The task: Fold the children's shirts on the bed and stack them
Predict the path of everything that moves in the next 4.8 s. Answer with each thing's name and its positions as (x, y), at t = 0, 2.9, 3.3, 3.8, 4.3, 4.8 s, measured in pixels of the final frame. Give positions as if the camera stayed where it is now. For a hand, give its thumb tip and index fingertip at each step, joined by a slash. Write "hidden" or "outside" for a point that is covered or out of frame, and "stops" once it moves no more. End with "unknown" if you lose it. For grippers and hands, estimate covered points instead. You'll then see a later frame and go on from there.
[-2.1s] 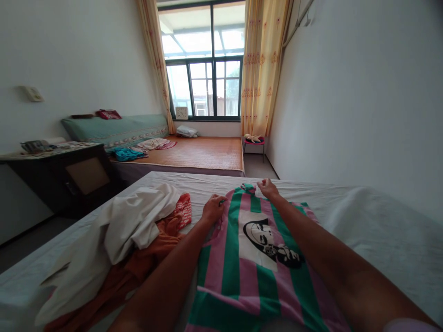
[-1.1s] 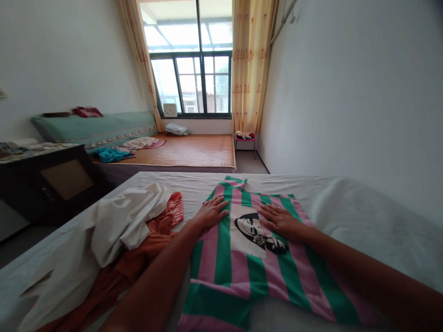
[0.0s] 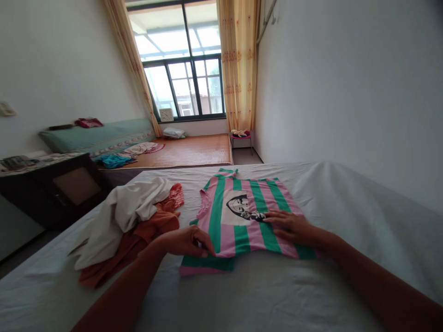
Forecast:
pink and green striped shirt: (246, 219) (246, 211) (249, 202) (247, 201) stops
left hand: (208, 260)/(215, 259) (208, 229)/(214, 241) (207, 193)/(212, 195) (210, 209)/(212, 197) (211, 209)/(214, 201) (210, 206)/(213, 199)

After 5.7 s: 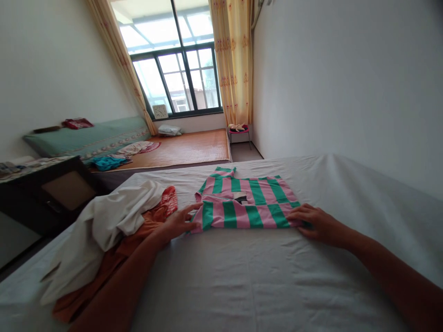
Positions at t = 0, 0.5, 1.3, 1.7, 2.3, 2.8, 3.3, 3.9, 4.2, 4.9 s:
pink and green striped shirt: (246, 201) (249, 216) (240, 221) (245, 220) (240, 219) (250, 213) (249, 213) (247, 216) (250, 214) (250, 218)
right hand: (299, 227)/(286, 222) (311, 228)/(308, 231) (230, 201)/(227, 195) (233, 203)/(229, 195) (236, 211)/(232, 212) (238, 207)/(236, 198) (260, 194)/(260, 185) (273, 201)/(272, 190) (277, 199)/(276, 190) (286, 188)/(288, 181)

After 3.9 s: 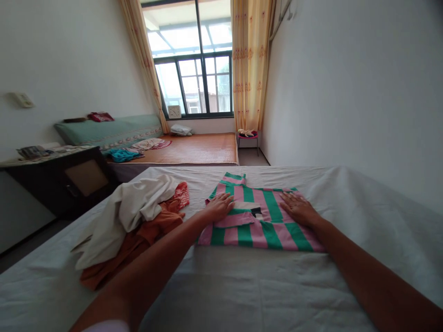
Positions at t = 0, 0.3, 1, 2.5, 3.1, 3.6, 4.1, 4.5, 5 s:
pink and green striped shirt: (256, 217) (258, 216) (259, 220) (265, 222) (267, 221) (265, 224) stops
left hand: (233, 205)/(233, 198) (217, 195)/(214, 190) (234, 176)/(230, 178) (222, 225)/(225, 227) (223, 204)/(222, 206) (222, 204)/(220, 207) (221, 204)/(220, 198) (221, 218)/(224, 212) (219, 224)/(222, 222)
right hand: (282, 205)/(281, 195) (287, 204)/(286, 195) (297, 195)/(298, 188) (311, 211)/(304, 212) (249, 242)/(240, 212) (243, 226)/(237, 225) (256, 203)/(255, 199) (248, 212)/(247, 208) (248, 213)/(248, 209)

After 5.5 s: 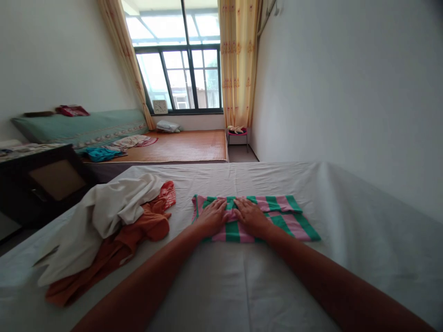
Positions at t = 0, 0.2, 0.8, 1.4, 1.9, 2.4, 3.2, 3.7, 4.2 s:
pink and green striped shirt: (256, 219) (252, 219) (248, 222) (242, 224) (213, 228) (206, 229) (219, 220) (267, 211) (343, 197)
left hand: (229, 211)/(229, 202) (230, 216)/(229, 203) (229, 218)/(231, 207) (201, 201)/(206, 199) (192, 194)/(198, 191) (204, 198)/(211, 194) (212, 203)/(216, 199) (210, 199)/(213, 197) (206, 202)/(204, 193)
right hand: (236, 210)/(234, 201) (249, 211)/(254, 199) (292, 206)/(294, 198) (289, 209)/(297, 212) (215, 197)/(219, 198) (215, 205)/(214, 203) (222, 211)/(222, 205) unknown

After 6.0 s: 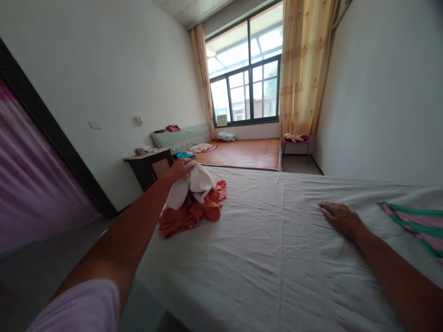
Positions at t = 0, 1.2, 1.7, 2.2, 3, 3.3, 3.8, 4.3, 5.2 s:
white shirt with cartoon print: (192, 183) (288, 217) (290, 217) (292, 218) (278, 205) (269, 220) (270, 222) (266, 210) (261, 225)
rust orange garment: (187, 216) (187, 216) (187, 216) (174, 198) (174, 202) stops
left hand: (198, 166)/(194, 170) (250, 215)/(255, 213) (236, 186)/(234, 182) (202, 187)/(205, 184) (229, 182)/(232, 178) (220, 188)/(222, 184) (229, 201)/(232, 198) (222, 185)/(224, 184) (224, 187)/(224, 185)
right hand: (323, 210)/(319, 205) (326, 192)/(322, 192) unknown

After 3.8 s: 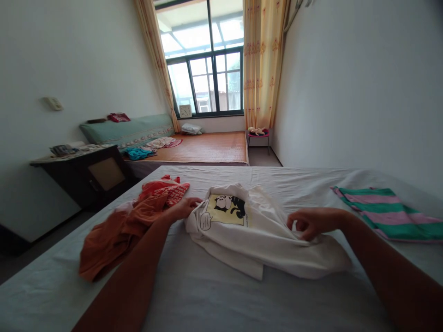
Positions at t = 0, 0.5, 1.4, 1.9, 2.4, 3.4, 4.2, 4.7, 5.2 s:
white shirt with cartoon print: (253, 231) (248, 219) (247, 241) (247, 241) (246, 244) (246, 217) (249, 227) (244, 230) (252, 149)
left hand: (204, 213)/(206, 207) (193, 194)/(195, 192) (194, 196)/(195, 191) (199, 202)/(201, 195) (197, 203)/(196, 197) (206, 183)/(210, 178) (181, 238)/(183, 238) (181, 235)/(183, 234) (178, 109)/(185, 107)
right hand: (304, 241)/(292, 234) (279, 199)/(277, 198) outside (294, 210)/(289, 205) (280, 199)/(277, 199) (296, 177)/(293, 172) (338, 254)/(325, 250) (329, 253)/(324, 254) (352, 103)/(341, 112)

